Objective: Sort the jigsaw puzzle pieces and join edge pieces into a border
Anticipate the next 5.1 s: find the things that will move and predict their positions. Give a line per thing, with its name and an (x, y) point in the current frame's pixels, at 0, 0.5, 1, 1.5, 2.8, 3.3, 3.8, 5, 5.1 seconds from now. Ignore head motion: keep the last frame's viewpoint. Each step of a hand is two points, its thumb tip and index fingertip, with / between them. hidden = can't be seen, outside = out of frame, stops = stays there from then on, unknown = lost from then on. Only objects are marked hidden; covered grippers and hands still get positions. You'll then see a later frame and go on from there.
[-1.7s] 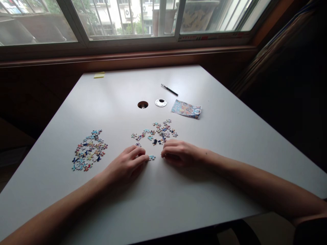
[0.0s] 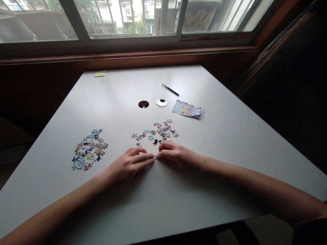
light blue edge puzzle piece: (148, 131) (148, 131) (148, 131) (148, 131) (148, 131) (148, 131) (148, 130) (167, 145) (166, 148)
left hand: (145, 166)/(157, 160) (145, 166)/(157, 160) (145, 166)/(156, 160) (145, 166)/(155, 160) (144, 165)/(152, 164) stops
right hand: (163, 159)/(159, 161) (163, 160)/(155, 159) (163, 160)/(160, 161) (164, 159)/(162, 161) (176, 130)/(177, 131) (152, 131)/(151, 130) (149, 129)/(148, 128) (169, 147)/(167, 145) (168, 149)/(164, 149)

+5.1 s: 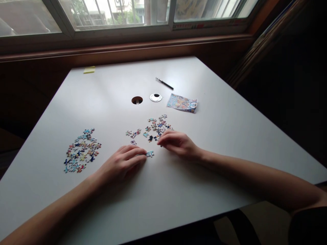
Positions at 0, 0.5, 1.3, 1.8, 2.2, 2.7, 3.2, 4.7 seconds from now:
light blue edge puzzle piece: (160, 144) (156, 152) (155, 152) (154, 152) stops
left hand: (138, 163)/(147, 160) (139, 162)/(147, 160) (139, 163)/(147, 160) (139, 163)/(147, 160) (139, 163)/(147, 159) (139, 163)/(148, 159) (136, 160)/(141, 156) (137, 162)/(145, 158)
right hand: (163, 145)/(159, 145) (162, 154)/(156, 155) (161, 153)/(157, 155) (160, 155)/(155, 156) (160, 154)/(154, 156) (160, 156)/(154, 156) (160, 155)/(156, 157) (163, 157)/(157, 158)

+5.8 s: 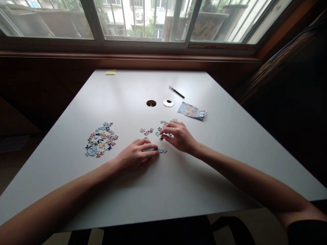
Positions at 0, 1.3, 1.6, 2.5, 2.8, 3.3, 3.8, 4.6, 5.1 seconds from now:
blue edge puzzle piece with colored tip: (158, 134) (172, 147) (171, 148) (169, 150) (169, 150) (168, 151) (168, 150) (173, 147) (173, 147)
left hand: (151, 157)/(160, 154) (150, 157)/(161, 154) (150, 157)/(160, 154) (150, 157)/(161, 153) (150, 157)/(161, 153) (150, 157)/(161, 153) (151, 157)/(161, 154) (147, 149)/(155, 147) (147, 138)/(151, 129)
right hand: (163, 136)/(161, 136) (178, 150)/(174, 151) (178, 151)/(173, 152) (175, 154)/(169, 154) (174, 153)/(168, 154) (175, 153)/(168, 153) (173, 154)/(168, 153) (178, 144)/(174, 145) (176, 135)/(174, 132)

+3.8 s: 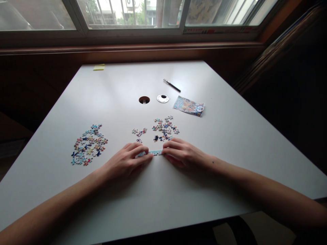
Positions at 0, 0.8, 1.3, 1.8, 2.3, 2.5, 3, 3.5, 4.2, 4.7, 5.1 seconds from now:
blue edge puzzle piece with colored tip: (162, 152) (168, 148) stops
left hand: (143, 161)/(154, 157) (139, 153)/(147, 150) (140, 140)/(144, 129) (161, 130)/(161, 128) (148, 130)/(146, 127) (142, 131)/(143, 129) (139, 130)/(144, 128) (135, 130)/(138, 130) (133, 130)/(137, 131) (132, 130)/(138, 131) (136, 129)/(139, 127)
right hand: (168, 157)/(162, 156) (173, 146)/(169, 146) (171, 135)/(168, 131) (174, 133)/(173, 130) (175, 134)/(173, 130) (174, 134)/(173, 131) (175, 137)/(174, 137) (179, 139)/(186, 144) stops

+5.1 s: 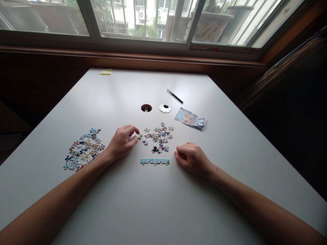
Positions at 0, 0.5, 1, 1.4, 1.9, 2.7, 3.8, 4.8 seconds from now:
orange and green puzzle piece: (140, 137) (140, 137) (140, 136) (137, 144) (144, 165) (138, 147) stops
left hand: (135, 137)/(138, 136) (136, 137)/(141, 135) (138, 138)/(139, 137) (136, 146)/(137, 146) (138, 169)/(141, 168) (134, 150)/(137, 150) (132, 150)/(134, 149) (130, 151)/(134, 149)
right hand: (178, 153)/(186, 159) (177, 153)/(186, 159) (177, 153)/(186, 159) (171, 157)/(175, 161) (155, 171)/(151, 168) (177, 135)/(175, 135) (178, 132)/(177, 131) (178, 130)/(176, 126)

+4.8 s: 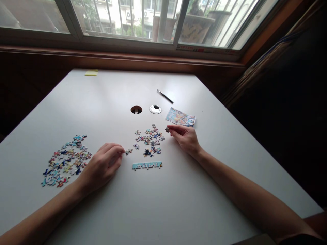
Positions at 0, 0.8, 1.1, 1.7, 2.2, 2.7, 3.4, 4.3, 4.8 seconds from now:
pale multicolored puzzle piece: (167, 130) (166, 130) (166, 132) (150, 183) (153, 189) stops
blue and pink puzzle piece: (158, 151) (158, 151) (158, 151) (158, 151) (160, 151) (161, 152) (143, 176) (136, 172) (135, 171)
left hand: (120, 157)/(124, 155) (120, 157)/(124, 154) (120, 157)/(124, 155) (120, 156)/(124, 155) (120, 157)/(124, 155) (120, 156)/(124, 154) (137, 181)/(140, 179) (129, 175)/(134, 174) (130, 175)/(135, 175)
right hand: (169, 131)/(167, 127) (168, 132)/(167, 129) (168, 134)/(169, 132) (156, 183)/(157, 185) (160, 159)/(159, 160) (163, 153)/(162, 151) (142, 183)/(147, 176) (147, 177)/(137, 174) (147, 177)/(136, 173)

